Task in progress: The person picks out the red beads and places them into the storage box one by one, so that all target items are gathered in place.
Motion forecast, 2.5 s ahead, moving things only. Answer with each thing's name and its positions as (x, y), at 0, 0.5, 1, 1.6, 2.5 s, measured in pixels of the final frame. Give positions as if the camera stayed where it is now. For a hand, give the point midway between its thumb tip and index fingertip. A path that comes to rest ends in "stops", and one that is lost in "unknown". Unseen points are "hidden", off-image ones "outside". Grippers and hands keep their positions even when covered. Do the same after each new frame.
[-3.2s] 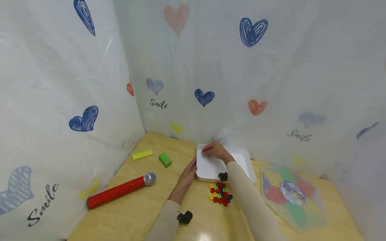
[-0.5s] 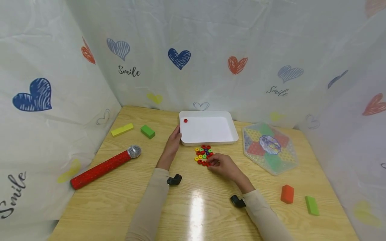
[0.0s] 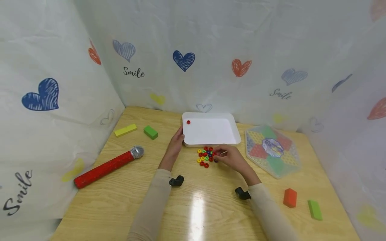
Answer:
red bead: (215, 153) (207, 126) (198, 121) (192, 120) (192, 124)
right hand: (212, 156) (205, 128) (195, 123) (191, 125) (191, 123)

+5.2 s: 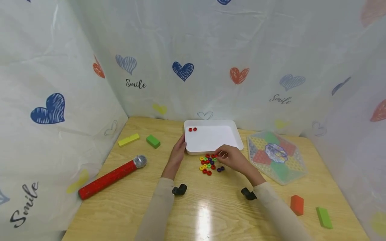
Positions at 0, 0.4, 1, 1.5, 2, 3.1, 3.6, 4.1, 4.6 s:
red bead: (216, 155) (214, 139) (206, 126) (200, 127) stops
red bead: (213, 167) (213, 167) (213, 167) (213, 167) (213, 167) (213, 167) (213, 167) (212, 168) (218, 133)
right hand: (214, 158) (212, 141) (204, 127) (199, 130) (198, 131) (207, 143) (213, 169) (209, 171) (216, 136)

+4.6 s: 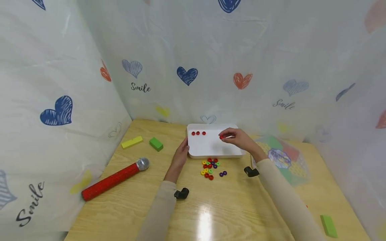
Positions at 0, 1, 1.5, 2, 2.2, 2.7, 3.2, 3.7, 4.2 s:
red bead: (221, 137) (210, 132) (210, 134) (212, 138) stops
red bead: (211, 177) (211, 177) (211, 177) (211, 177) (211, 177) (211, 177) (212, 179) (217, 173) (224, 139)
right hand: (219, 139) (207, 134) (207, 136) (211, 134) (213, 140) (212, 173) (209, 182) (215, 176) (221, 141)

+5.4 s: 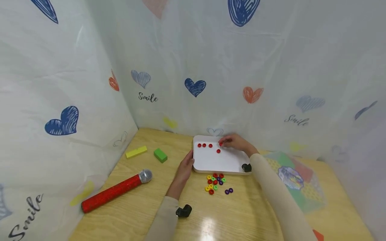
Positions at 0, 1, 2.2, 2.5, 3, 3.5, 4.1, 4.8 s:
red bead: (211, 192) (211, 192) (211, 192) (211, 192) (211, 192) (213, 196) (222, 176) (224, 147)
right hand: (220, 145) (219, 148) (223, 177) (217, 189) (211, 194) (209, 198) (220, 178) (223, 149)

